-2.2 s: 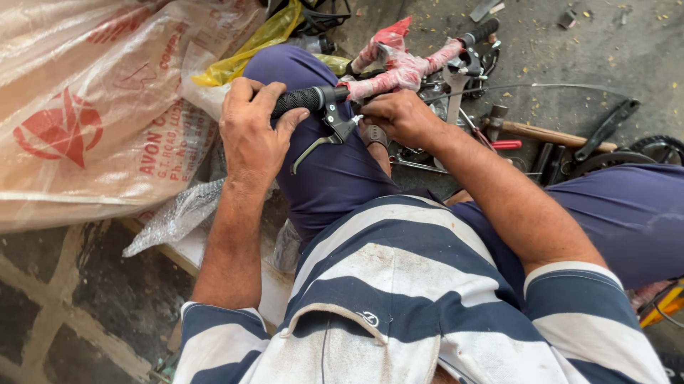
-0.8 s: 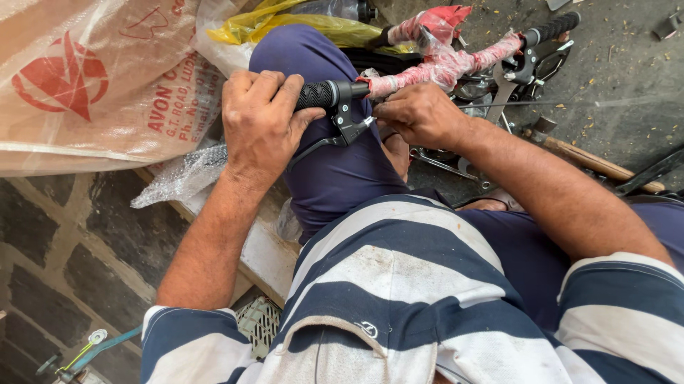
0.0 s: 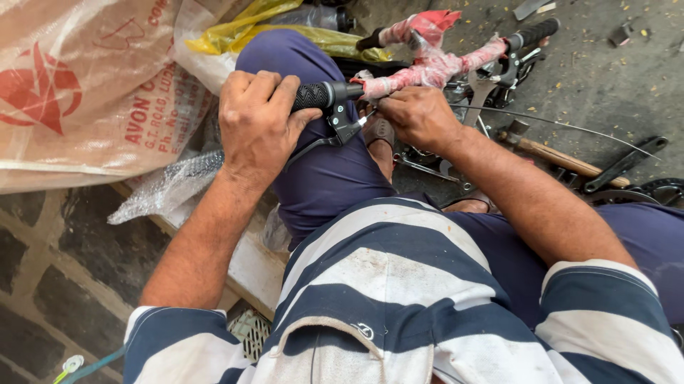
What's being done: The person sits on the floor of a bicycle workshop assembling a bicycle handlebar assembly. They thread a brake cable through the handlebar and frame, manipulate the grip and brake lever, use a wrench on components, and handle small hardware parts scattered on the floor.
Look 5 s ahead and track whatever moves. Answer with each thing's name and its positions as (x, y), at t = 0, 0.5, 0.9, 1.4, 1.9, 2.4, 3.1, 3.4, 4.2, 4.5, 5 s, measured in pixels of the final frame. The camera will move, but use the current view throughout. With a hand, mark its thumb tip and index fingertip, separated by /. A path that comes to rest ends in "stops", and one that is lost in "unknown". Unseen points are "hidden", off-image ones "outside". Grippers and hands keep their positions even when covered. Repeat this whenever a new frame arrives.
bicycle handlebar with pink wrapping, black grips and brake levers: (436, 67) (426, 75) (447, 72) (447, 84) stops
black brake cable: (513, 113) (549, 100) (461, 83) (330, 59) (409, 63) (435, 78) (439, 77) (434, 57) (409, 89) (423, 106) (429, 103)
left hand: (318, 114)/(295, 76) (457, 120)/(456, 90) (475, 103)/(474, 95) (374, 146)/(391, 118) (399, 88)/(405, 62) (403, 94)/(411, 86) (412, 83)/(428, 64) (427, 66)/(442, 35) (416, 138)/(418, 133) (423, 125)/(416, 109) (418, 117)/(432, 99)
right hand: (386, 115)/(383, 109) (599, 112)/(602, 113) (616, 133)/(620, 124) (411, 97)/(403, 67) (410, 94)/(422, 64) (462, 75)/(460, 60) (435, 95)/(445, 83) (416, 101)/(407, 86) (434, 113)/(439, 101) (430, 141)/(435, 124) (435, 115)/(438, 108)

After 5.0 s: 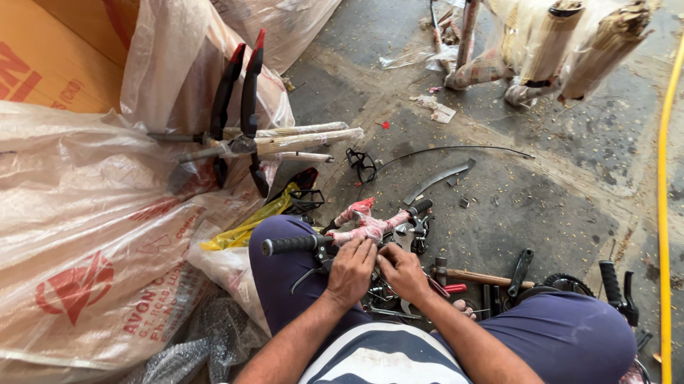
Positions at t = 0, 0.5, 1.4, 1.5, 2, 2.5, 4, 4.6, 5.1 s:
bicycle handlebar with pink wrapping, black grips and brake levers: (370, 228) (370, 228) (370, 228) (370, 228) (377, 232) (459, 231) (390, 280) (389, 289) (392, 282)
black brake cable: (374, 256) (379, 254) (360, 278) (360, 278) (360, 278) hidden hidden hidden hidden
black brake cable housing: (438, 148) (438, 148) (438, 148) (438, 148) (438, 148) (438, 148) (438, 148) (395, 161) (423, 150)
left hand: (368, 259)/(372, 244) (383, 282)/(375, 248) (445, 306)/(423, 258) (438, 300)/(429, 269) (313, 263)/(306, 250) (343, 276)/(344, 250) (309, 307)/(302, 300) (361, 213)/(350, 205) (380, 221)/(357, 198)
right hand: (378, 257)/(380, 254) (386, 256)/(389, 245) (401, 277)/(402, 247) (399, 275)/(403, 248) (378, 220)/(369, 226) (472, 221)/(474, 214) (390, 287)/(378, 275) (379, 294)/(373, 285) (385, 296)/(370, 277)

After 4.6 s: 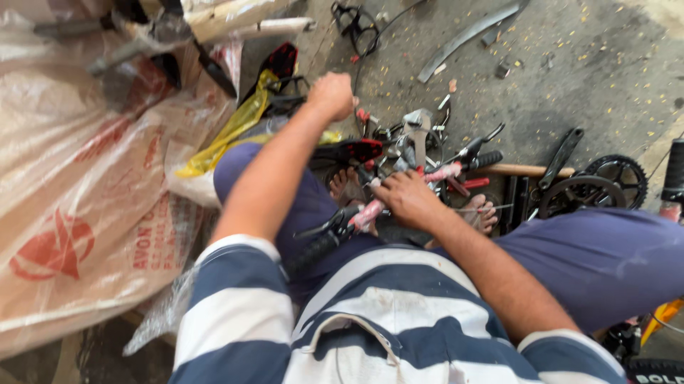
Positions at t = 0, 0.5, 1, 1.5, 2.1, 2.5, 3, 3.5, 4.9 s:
bicycle handlebar with pink wrapping, black grips and brake levers: (398, 196) (400, 189) stops
black brake cable housing: (404, 11) outside (481, 33) (527, 113) (307, 148) (159, 168) (157, 168) (153, 190) (133, 259)
thin silver inner brake wire: hidden hidden hidden hidden hidden (452, 151) (527, 95) (494, 103) (507, 154)
left hand: (359, 100)/(344, 89) (385, 104)/(353, 72) (430, 113)/(431, 107) (342, 85)/(350, 70) (531, 174)/(564, 109) (447, 168)/(435, 155) (289, 122)/(292, 112) (317, 164)/(319, 162) (228, 206)/(229, 204)
right hand: (386, 201)/(378, 191) (393, 204)/(375, 185) (453, 114)/(455, 90) outside (398, 132)/(394, 113) (459, 165)/(459, 140) outside outside (380, 201)/(373, 185)

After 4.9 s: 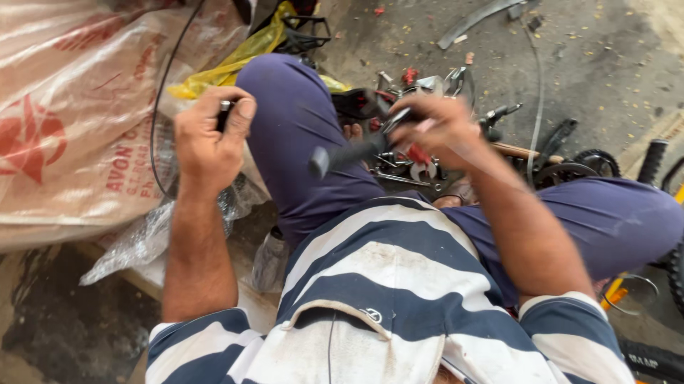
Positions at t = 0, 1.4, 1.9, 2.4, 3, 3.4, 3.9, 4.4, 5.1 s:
bicycle handlebar with pink wrapping, black grips and brake levers: (411, 137) (479, 72) (485, 70) (493, 74) (494, 66) (490, 57) (481, 45) (480, 39) (479, 29)
black brake cable housing: (156, 107) (179, 100) (180, 102) (179, 109) (173, 101) (176, 78) (184, 72) (172, 76) (171, 78)
thin silver inner brake wire: (538, 96) (661, 129) (539, 193) (550, 206) (551, 189) (526, 159) (465, 122) (461, 79) (479, 94)
left hand: (253, 97)/(251, 100) (499, 97)/(499, 20) (502, 60)/outside (507, 66)/outside (508, 61)/outside (494, 36)/outside outside outside outside
right hand: (398, 137)/(395, 119) (598, 70)/(534, 74) (659, 158)/outside (518, 146)/(535, 152) (493, 118)/(509, 118) (471, 102)/(481, 89) (437, 116)/(433, 111) (426, 102)/(433, 101) (443, 70)/(439, 70)

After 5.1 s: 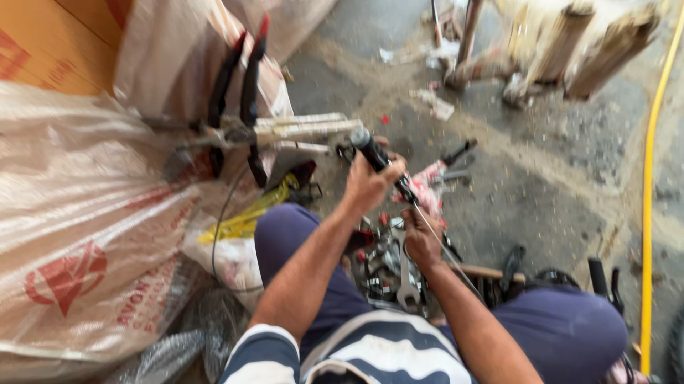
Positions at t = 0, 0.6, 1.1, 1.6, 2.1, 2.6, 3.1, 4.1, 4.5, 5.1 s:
bicycle handlebar with pink wrapping, black grips and brake levers: (421, 192) (417, 199) (415, 201) (404, 199) stops
black brake cable housing: (217, 229) (225, 231) (224, 232) (225, 235) (229, 233) (231, 231) (232, 230) (237, 226) stops
thin silver inner brake wire: (433, 233) (403, 239) (418, 248) (420, 203) (456, 206) (464, 210) (464, 215) (450, 193) (462, 194) (449, 192)
left hand: (400, 166)/(385, 145) (387, 168)/(375, 147) (381, 171)/(370, 149) (382, 172)/(369, 150) stops
right hand: (404, 218)/(402, 218) (391, 245)/(397, 249) (411, 244)/(426, 237) (395, 203)/(393, 194) (397, 199)/(395, 192) (394, 206)/(395, 195) (395, 207)/(396, 196) (398, 217)/(400, 207) (398, 209)/(398, 199) (390, 211)/(398, 203)

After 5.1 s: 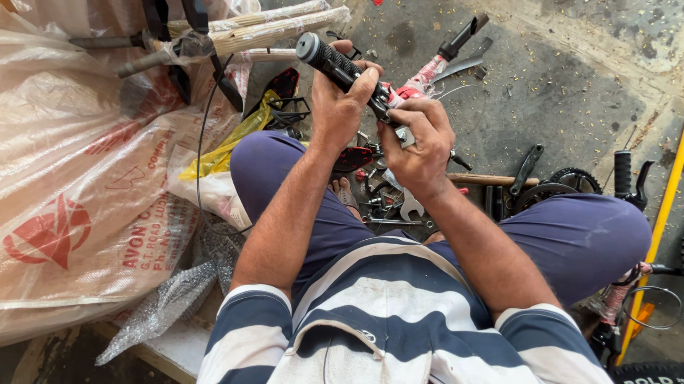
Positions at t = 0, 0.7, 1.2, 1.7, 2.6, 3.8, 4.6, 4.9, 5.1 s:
bicycle handlebar with pink wrapping, black grips and brake levers: (398, 107) (409, 104) (367, 152) (370, 179) stops
black brake cable housing: (199, 160) (200, 159) (204, 146) (201, 165) (196, 180) (192, 183) (193, 187) (196, 185) (185, 188)
thin silver inner brake wire: (457, 89) (450, 90) (520, 130) (530, 208) (589, 253) (663, 156) (633, 153) (635, 175) (634, 190)
left hand: (369, 74)/(348, 46) (363, 82)/(335, 44) (288, 211)/(269, 193) (236, 203)/(228, 189) (393, 146)/(399, 137) (400, 154)/(405, 149) (391, 161)/(390, 158) (384, 164)/(386, 158) (378, 159)/(381, 154)
right hand: (382, 122)/(390, 110) (408, 127)/(409, 125) (618, 115)/(603, 122) (678, 76)/(653, 86) (453, 134)/(448, 126) (442, 144)/(455, 134) (439, 148)/(445, 126) (455, 149)/(448, 138) (504, 139)/(489, 136)

